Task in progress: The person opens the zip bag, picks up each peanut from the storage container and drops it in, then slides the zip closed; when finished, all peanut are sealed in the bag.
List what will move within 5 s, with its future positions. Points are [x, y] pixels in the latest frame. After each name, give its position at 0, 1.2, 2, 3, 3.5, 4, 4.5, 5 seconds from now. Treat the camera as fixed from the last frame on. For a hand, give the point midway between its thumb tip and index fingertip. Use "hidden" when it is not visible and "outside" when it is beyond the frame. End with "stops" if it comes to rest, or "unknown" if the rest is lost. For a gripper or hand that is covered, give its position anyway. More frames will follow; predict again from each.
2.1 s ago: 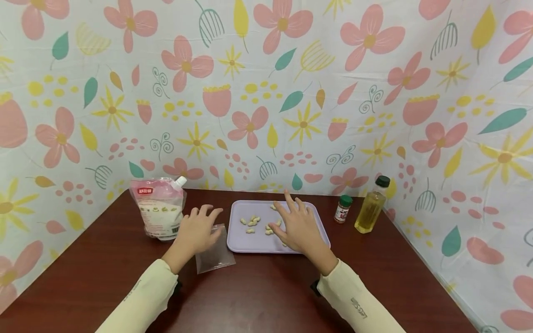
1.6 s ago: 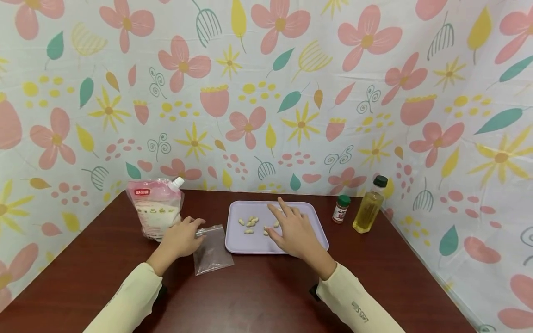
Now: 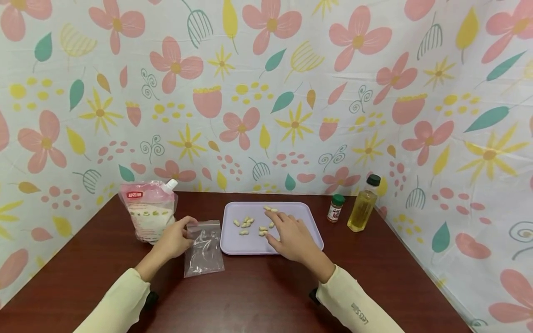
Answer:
clear plastic zip bag: [204, 249] [204, 246] [230, 254] [251, 256] [252, 257] [249, 258] [251, 260] [252, 263]
left hand: [203, 234] [213, 220] [238, 225] [259, 236] [260, 237] [259, 235] [259, 232] [260, 237]
right hand: [273, 223] [269, 230] [263, 232] [278, 239] [274, 237] [272, 241] stops

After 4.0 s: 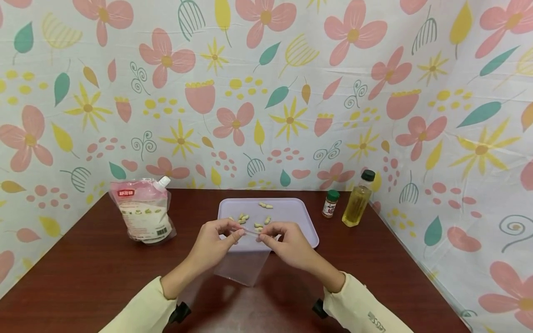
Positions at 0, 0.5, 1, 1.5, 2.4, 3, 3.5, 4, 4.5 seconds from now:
clear plastic zip bag: [245, 256] [246, 258] [247, 261] [245, 267] [247, 270] [250, 269] [240, 273] [239, 265] [241, 267]
left hand: [254, 232] [254, 230] [256, 234] [259, 239] [259, 244] stops
right hand: [268, 239] [266, 241] [265, 242] [264, 245] [264, 247] [263, 245] [264, 250] stops

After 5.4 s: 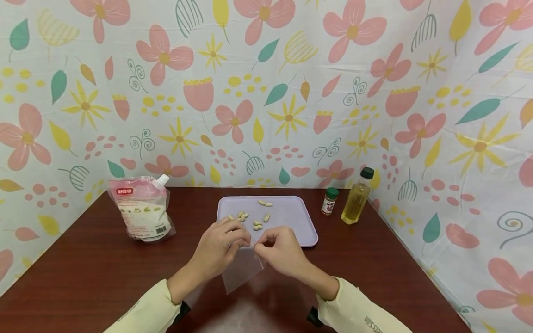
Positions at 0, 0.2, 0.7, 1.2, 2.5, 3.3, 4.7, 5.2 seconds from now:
clear plastic zip bag: [242, 266] [241, 266] [242, 264] [241, 262] [243, 251] [243, 252] [241, 248] [241, 244]
left hand: [254, 241] [254, 240] [251, 240] [248, 240] [251, 237] [265, 238] [269, 245] [268, 243]
right hand: [264, 250] [265, 250] [265, 250] [264, 250] [269, 242] [260, 246] [257, 245] [260, 240]

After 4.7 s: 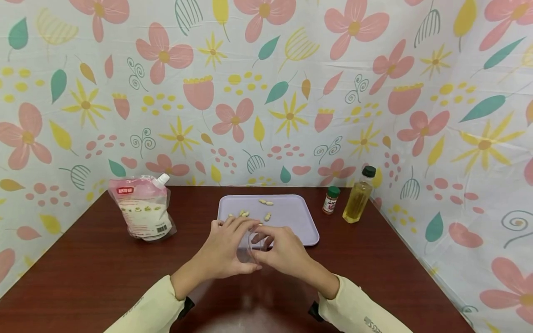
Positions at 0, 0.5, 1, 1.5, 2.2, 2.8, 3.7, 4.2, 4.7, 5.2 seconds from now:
clear plastic zip bag: [242, 247] [242, 243] [242, 244] [237, 241] [230, 237] stops
left hand: [270, 245] [268, 242] [267, 240] [262, 239] [249, 228] [248, 225] [252, 228] stops
right hand: [257, 244] [261, 240] [261, 238] [259, 239] [269, 230] [280, 228] [282, 238] [282, 239] [283, 238] [283, 229]

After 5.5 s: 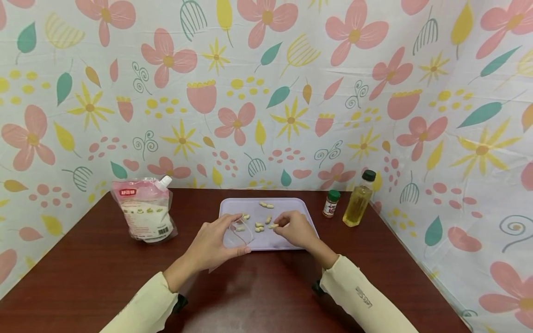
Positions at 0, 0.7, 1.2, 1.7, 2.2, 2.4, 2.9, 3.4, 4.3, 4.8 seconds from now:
peanut in shell: [272, 226] [263, 224] [254, 225] [251, 230] hidden hidden hidden hidden hidden hidden
right hand: [282, 228] [273, 222] [265, 225] [260, 228] [263, 227] [265, 226] [266, 223] [266, 224] [266, 225] [267, 229]

